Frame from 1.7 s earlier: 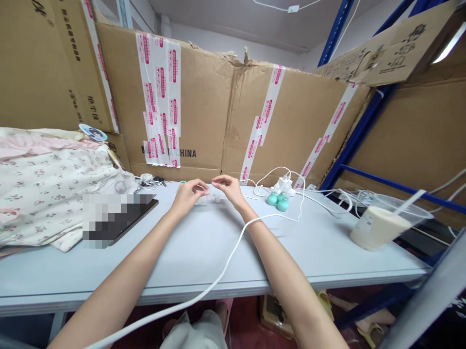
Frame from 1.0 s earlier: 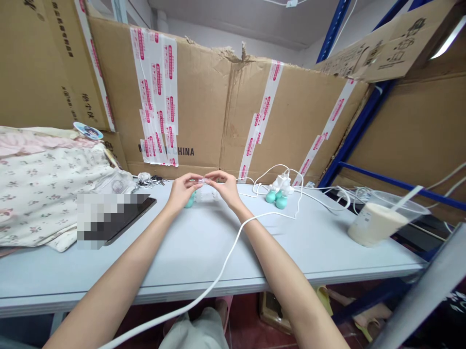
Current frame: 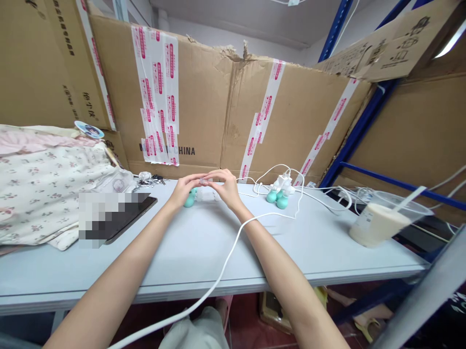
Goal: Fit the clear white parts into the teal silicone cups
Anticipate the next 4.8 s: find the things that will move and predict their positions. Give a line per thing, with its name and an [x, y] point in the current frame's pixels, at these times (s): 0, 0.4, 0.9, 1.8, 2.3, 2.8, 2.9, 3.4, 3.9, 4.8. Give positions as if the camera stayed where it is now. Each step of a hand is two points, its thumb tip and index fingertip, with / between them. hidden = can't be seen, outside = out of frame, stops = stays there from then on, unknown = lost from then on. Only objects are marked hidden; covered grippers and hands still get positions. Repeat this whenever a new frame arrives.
clear white plastic nozzle: [204, 181] [203, 181] [204, 182] [203, 182] [203, 179] [189, 179] [191, 179] [197, 182] [201, 181] [205, 190]
small white plastic tip: [216, 197] [216, 197] [216, 197] [216, 197] [216, 197] [216, 197] [216, 197] [214, 196] [208, 178] [210, 189]
left hand: [203, 179]/[207, 175] [201, 178]/[202, 176] [201, 181]/[202, 177] [200, 178]/[202, 181] [199, 178]/[203, 173] [193, 172]/[194, 167] [194, 173]/[195, 169] [204, 182]/[199, 180] [206, 183]/[204, 180] [207, 192]/[203, 193]
right hand: [205, 180]/[204, 180] [204, 184]/[204, 178] [205, 186]/[202, 177] [203, 186]/[202, 181] [206, 184]/[204, 174] [215, 186]/[218, 182] [217, 196]/[221, 192] [217, 200]/[220, 196] [209, 181]/[209, 177] [208, 193]/[210, 190]

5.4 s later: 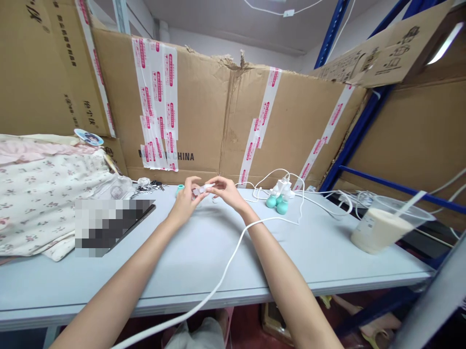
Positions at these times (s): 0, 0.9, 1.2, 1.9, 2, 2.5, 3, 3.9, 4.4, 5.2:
teal silicone cup: [193, 192] [196, 194] [190, 189] [193, 191] [192, 192] [196, 197] [195, 196] [212, 188] [227, 184] [277, 205]
clear white plastic nozzle: [200, 190] [208, 185] [207, 185] [208, 187] [207, 189] [207, 196] [207, 193] [218, 176] [234, 172] [281, 194]
small white plastic tip: [208, 187] [215, 183] [214, 182] hidden hidden hidden [211, 191] [221, 169] [237, 166] hidden
left hand: [207, 193]/[201, 181] [199, 198]/[198, 191] [200, 190]/[201, 180] [203, 191]/[195, 184] [204, 192]/[194, 189] [206, 200]/[197, 195] [206, 198]/[197, 193] [193, 183]/[195, 174] [185, 184]/[185, 180] [186, 188]/[188, 186]
right hand: [207, 189]/[207, 184] [211, 185]/[211, 180] [210, 186]/[209, 180] [207, 188]/[205, 184] [206, 189]/[204, 187] [206, 198]/[203, 195] [204, 194]/[205, 187] [209, 189]/[213, 184] [224, 183]/[229, 179] [276, 206]/[283, 205]

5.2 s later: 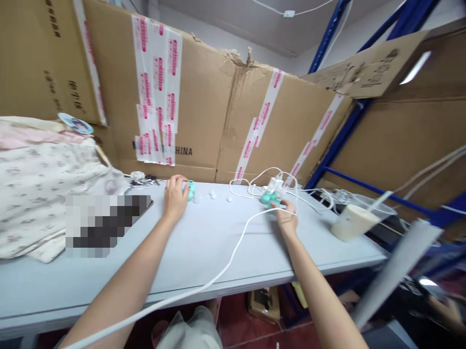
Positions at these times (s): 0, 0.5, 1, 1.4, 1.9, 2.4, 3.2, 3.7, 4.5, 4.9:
clear white plastic nozzle: [197, 199] [197, 199] [197, 199] [197, 199] [197, 199] [198, 183] [200, 186] [202, 188] [199, 186] [202, 191]
left hand: [189, 184]/[190, 182] [190, 188]/[192, 186] [191, 188]/[193, 187] [192, 189]/[193, 188] [196, 188]/[197, 186] [202, 184]/[200, 181] [203, 189]/[199, 188] [204, 190]/[201, 190] [202, 187]/[199, 186] [205, 193]/[206, 192]
right hand: [273, 203]/[279, 202] [272, 206]/[277, 201] [271, 206]/[279, 203] [267, 205]/[271, 204] [231, 197]/[231, 196] [206, 183]/[205, 180] [205, 183]/[204, 182] [207, 184]/[205, 183] [223, 202]/[221, 203] [212, 187]/[210, 188]

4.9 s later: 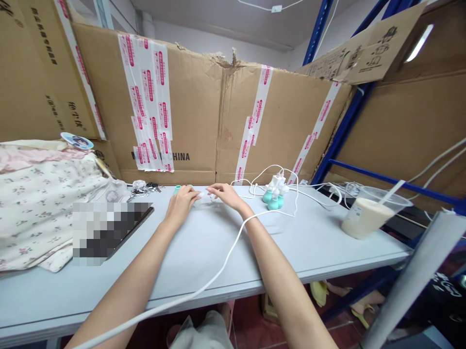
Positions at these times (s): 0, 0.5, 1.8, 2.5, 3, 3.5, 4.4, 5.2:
clear white plastic nozzle: [198, 195] [200, 205] [199, 191] [201, 189] [200, 188] [199, 188] [198, 191] [196, 191]
left hand: [200, 197]/[202, 195] [201, 202]/[200, 190] [202, 194]/[196, 189] [204, 192]/[202, 187] [200, 187]/[200, 184] [199, 187]/[199, 183] [198, 189]/[195, 184] [197, 188]/[188, 182]
right hand: [207, 190]/[206, 192] [212, 205]/[210, 202] [204, 189]/[204, 184] [203, 186]/[202, 187] [200, 190]/[199, 188] [200, 189]/[198, 186] [196, 194]/[196, 188] [194, 194]/[194, 188]

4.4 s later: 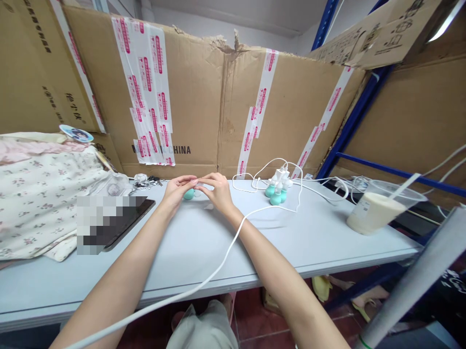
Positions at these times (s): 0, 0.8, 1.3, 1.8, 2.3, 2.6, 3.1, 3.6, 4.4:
clear white plastic nozzle: [199, 184] [196, 184] [197, 186] [199, 186] [193, 184] [194, 186] [195, 187] [189, 196] hidden
left hand: [198, 183]/[196, 178] [197, 181]/[189, 175] [198, 180]/[183, 176] [198, 183]/[186, 175] [142, 200]/[147, 188] [126, 225]/[134, 217] [123, 226]/[125, 207] [130, 230]/[108, 203] [117, 246]/[73, 231]
right hand: [196, 187]/[196, 182] [194, 188]/[194, 182] [194, 188]/[195, 183] [195, 188]/[197, 183] [194, 186]/[196, 183] [195, 188]/[196, 185] [195, 189]/[196, 185] [192, 196]/[192, 192] [187, 212]/[184, 196]

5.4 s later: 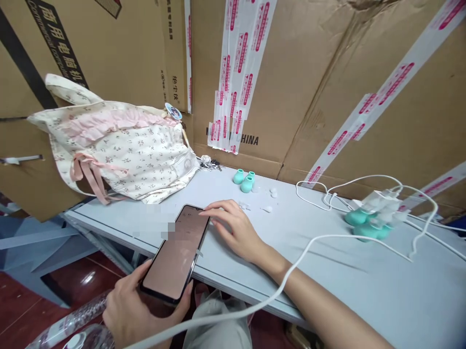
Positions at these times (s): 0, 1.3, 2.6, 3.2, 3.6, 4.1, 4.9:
black smartphone: [177, 251] hidden [174, 207] stops
clear white plastic nozzle: [244, 207] hidden [266, 187] [250, 169] [263, 182] [265, 184] [261, 190]
small white plastic tip: [274, 192] hidden hidden [276, 181] [277, 183] [277, 182] [271, 191]
right hand: [215, 221]/[200, 215] [264, 201]/[242, 186] [270, 180]/[269, 179] [271, 179]/[268, 179] [268, 180]/[264, 179] [267, 183]/[264, 182] [260, 189]/[261, 191]

